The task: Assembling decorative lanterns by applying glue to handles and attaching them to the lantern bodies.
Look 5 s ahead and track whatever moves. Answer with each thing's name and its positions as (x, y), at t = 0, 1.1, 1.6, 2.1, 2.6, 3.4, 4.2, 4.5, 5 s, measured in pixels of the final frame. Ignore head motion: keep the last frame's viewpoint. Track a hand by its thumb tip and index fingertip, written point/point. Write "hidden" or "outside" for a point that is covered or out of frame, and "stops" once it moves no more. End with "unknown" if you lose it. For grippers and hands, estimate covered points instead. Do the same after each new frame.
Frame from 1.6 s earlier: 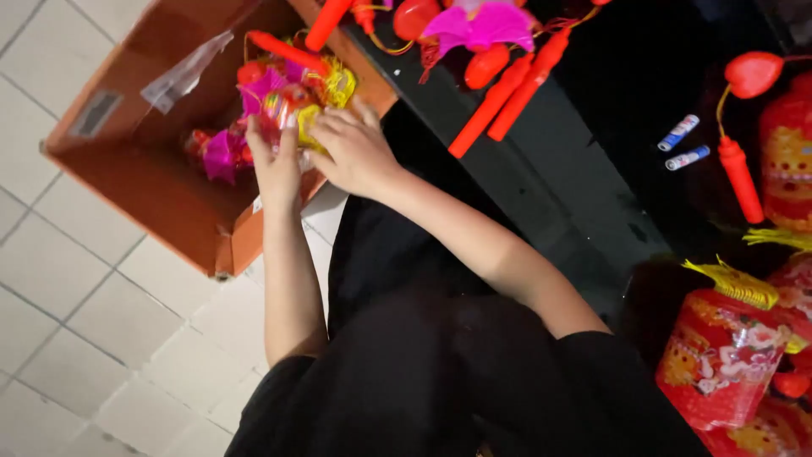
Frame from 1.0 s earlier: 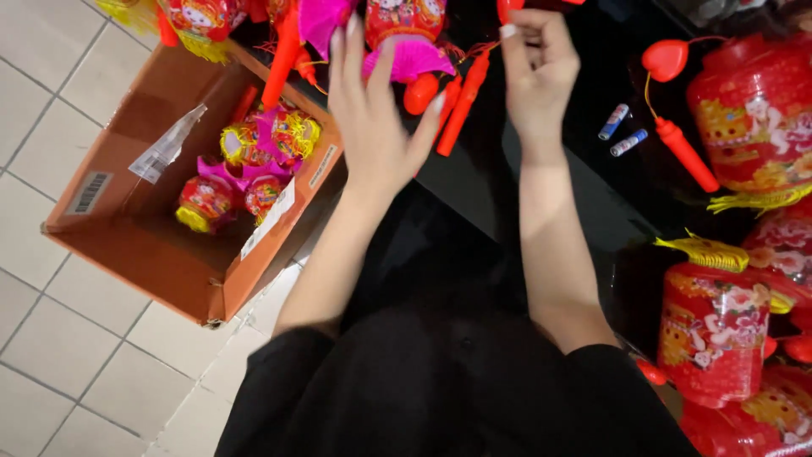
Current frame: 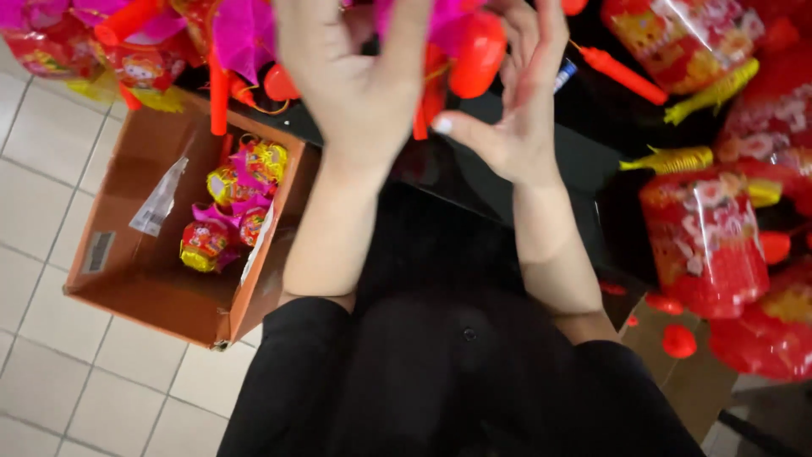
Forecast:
small red lantern with pink roof and yellow tassel: (412, 15) (571, 50) (570, 44) (571, 43) (584, 74) (547, 41) (517, 57) (504, 30) (492, 33)
red tube lantern handle: hidden hidden outside (545, 23) (530, 52) hidden (524, 140) (516, 119) (445, 126)
left hand: outside (540, 96)/(559, 41) (534, 99)/(527, 47) (555, 61)/(547, 62) (504, 59)/(511, 34) (508, 82)/(532, 37) (478, 35)/(510, 40) (468, 7)/(511, 15) outside
right hand: (445, 124)/outside (629, 5)/(622, 9) (627, 30)/(619, 22) (620, 26)/(614, 26) (669, 41)/(643, 38) (606, 57)/outside (588, 49)/(586, 37) (584, 51)/(563, 61) (564, 65)/(571, 43)

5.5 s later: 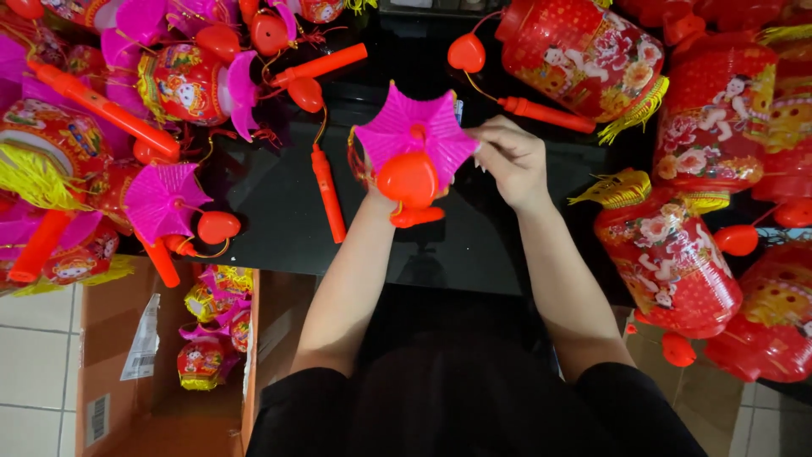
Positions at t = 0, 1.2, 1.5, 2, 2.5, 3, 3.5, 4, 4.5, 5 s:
small red lantern with pink roof and yellow tassel: (411, 142) (442, 121) (442, 118) (464, 125) (484, 109) (521, 90) (512, 99) (519, 95) (500, 111) (472, 124)
red tube lantern handle: (417, 217) (450, 184) (451, 180) (474, 196) (488, 190) (516, 176) (502, 181) (509, 177) (484, 184) (471, 201)
left hand: (371, 105)/(417, 100) (397, 107)/(444, 102) (398, 112)/(444, 100) (437, 138)/(446, 113) (478, 173)/(466, 158) (463, 170)/(454, 159) (471, 167)/(464, 151) (464, 163)/(462, 164) (467, 168)/(426, 114) (448, 169)/(440, 128)
right hand: (471, 143)/(465, 137) (480, 138)/(484, 115) (467, 145)/(476, 106) (458, 161)/(462, 124) (461, 156)/(465, 117) (482, 145)/(488, 106) (473, 145)/(481, 106) (482, 144)/(491, 103) (473, 147)/(483, 105) (462, 158)/(478, 114)

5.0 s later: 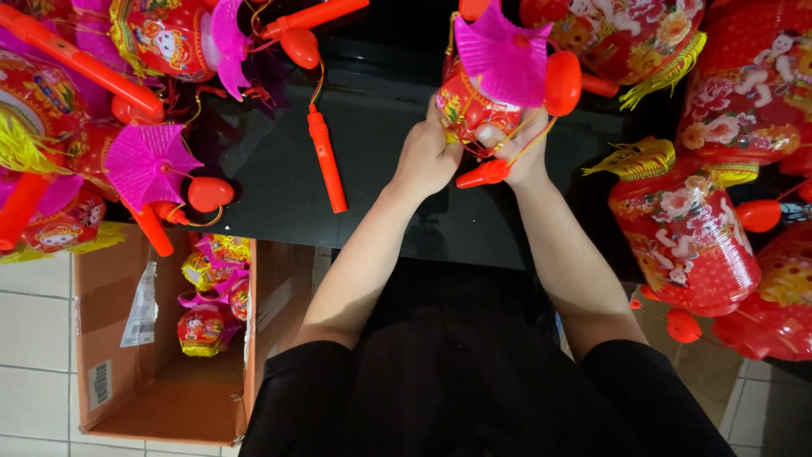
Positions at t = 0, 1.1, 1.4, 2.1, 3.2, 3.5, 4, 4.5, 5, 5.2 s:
small red lantern with pink roof and yellow tassel: (488, 89) (526, 72) (493, 86) (457, 66) (436, 58) (459, 69) (468, 67) (457, 82) (432, 79) (436, 82)
red tube lantern handle: (483, 174) (525, 169) (515, 179) (522, 89) (489, 87) (514, 100) (529, 95) (489, 136) (455, 145) (449, 157)
left hand: (459, 139)/(452, 93) (442, 106)/(435, 59) (477, 128)/(484, 68) (448, 99)/(449, 43) (425, 85)/(425, 40) (454, 107)/(438, 42) (485, 123)/(431, 34) (426, 106)/(446, 73) (394, 100)/(424, 76) (400, 101)/(429, 74)
right hand: (477, 127)/(497, 77) (496, 129)/(509, 79) (495, 126)/(503, 76) (465, 124)/(484, 110) (451, 135)/(459, 142) (474, 129)/(512, 104) (502, 113)/(510, 128) (562, 91)/(574, 63) (518, 94)/(508, 100) (505, 108)/(512, 93)

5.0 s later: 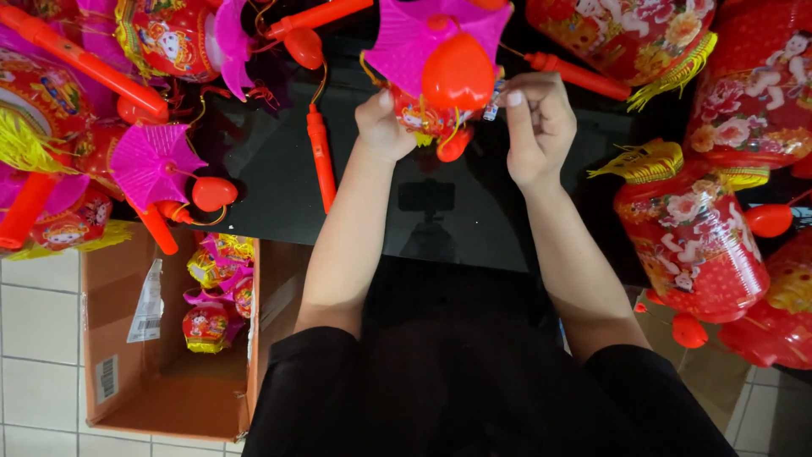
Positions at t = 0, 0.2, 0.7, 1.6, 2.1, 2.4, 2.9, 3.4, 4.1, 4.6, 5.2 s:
small red lantern with pink roof and yellow tassel: (431, 76) (434, 80) (446, 68) (458, 66) (443, 62) (424, 48) (420, 37) (430, 41) (433, 42) (437, 44) (435, 58)
red tube lantern handle: (454, 143) (449, 156) (491, 122) (519, 124) (502, 81) (520, 70) (526, 71) (531, 72) (533, 73) (531, 73) (520, 74)
left hand: (393, 98)/(424, 74) (399, 99)/(428, 72) (429, 105)/(447, 60) (457, 116)/(464, 69) (442, 104)/(446, 52) (429, 90)/(424, 36) (427, 59)/(410, 17) (435, 68)/(417, 22) (437, 70)/(420, 26) (438, 70)/(424, 27) (416, 61)/(413, 33)
right hand: (517, 92)/(507, 99) (504, 106)/(512, 91) (521, 105)/(539, 81) (495, 100)/(503, 97) (480, 98)/(498, 80) (510, 81)/(510, 55) (531, 66)/(517, 59) (545, 59)/(510, 62) (546, 57)/(509, 66) (544, 60)/(510, 69) (527, 65)/(509, 62)

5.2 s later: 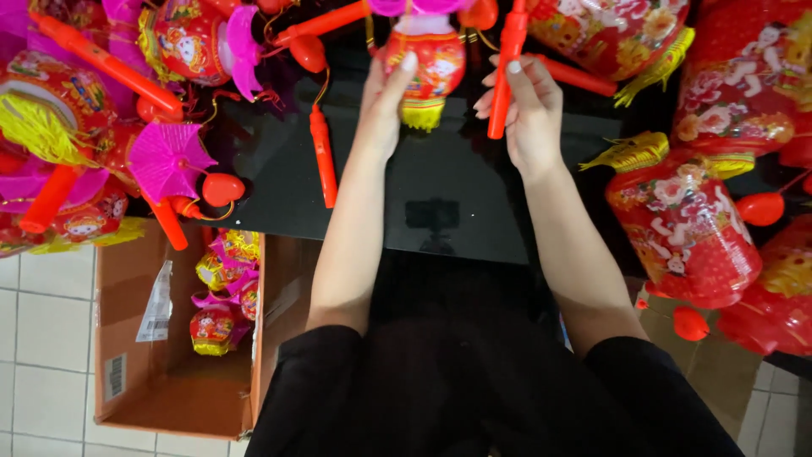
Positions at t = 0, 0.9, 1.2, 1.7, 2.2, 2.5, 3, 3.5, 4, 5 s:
small red lantern with pink roof and yellow tassel: (424, 56) (331, 74) stops
red tube lantern handle: (506, 72) (469, 85) (476, 97) (458, 81) (465, 79) (459, 79) (460, 78) (457, 74) stops
left hand: (410, 63)/(407, 40) (386, 79)/(340, 62) (472, 55)/(473, 28) (433, 45)/(446, 36) (426, 44)/(439, 30) (418, 44)/(432, 30) (418, 44)/(432, 31) (419, 43)/(430, 29) (417, 39)/(427, 24) (418, 36)/(434, 27)
right hand: (512, 63)/(496, 62) (466, 96)/(461, 85) (481, 85)/(473, 85) (467, 95)/(465, 104) (485, 96)/(487, 121) (469, 102)/(484, 98) (481, 100)/(484, 99) (484, 96)/(475, 114) (493, 86)/(473, 106) (476, 99)/(471, 105)

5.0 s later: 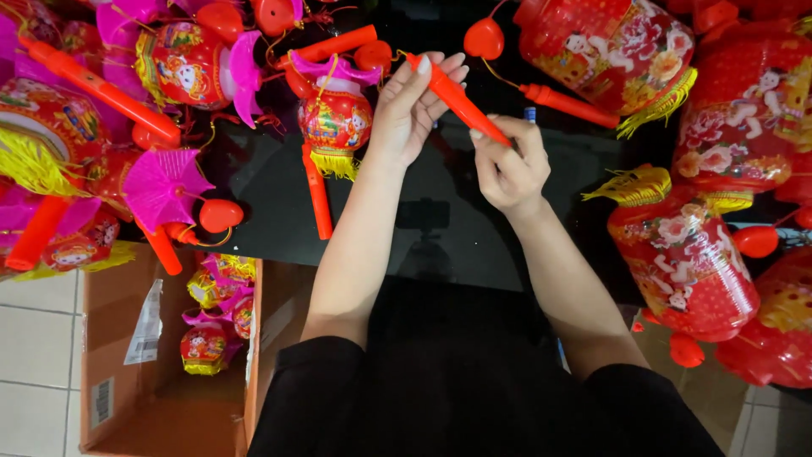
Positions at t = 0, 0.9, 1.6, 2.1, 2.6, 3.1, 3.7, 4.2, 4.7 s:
red tube lantern handle: (462, 105) (420, 81) (444, 86) (441, 91) (443, 93) (450, 100) (451, 89) (476, 108) (456, 110)
blue and white AA battery: (530, 116) (530, 116) hidden hidden (519, 108) (493, 87) (467, 59) (498, 85) hidden
left hand: (425, 66)/(442, 57) (404, 66)/(405, 74) (431, 67)/(427, 85) (430, 71)/(424, 89) (432, 75)/(429, 92) (440, 78)/(431, 96) (438, 77)/(437, 88) (419, 63)/(438, 62) (436, 73)/(449, 59)
right hand: (484, 133)/(479, 139) (436, 116)/(442, 98) (493, 68)/(499, 46) (514, 60)/(503, 69) (518, 115)/(528, 92) (491, 90)/(494, 71) (441, 108)/(448, 98) (468, 114)/(476, 108) (456, 122)/(457, 112)

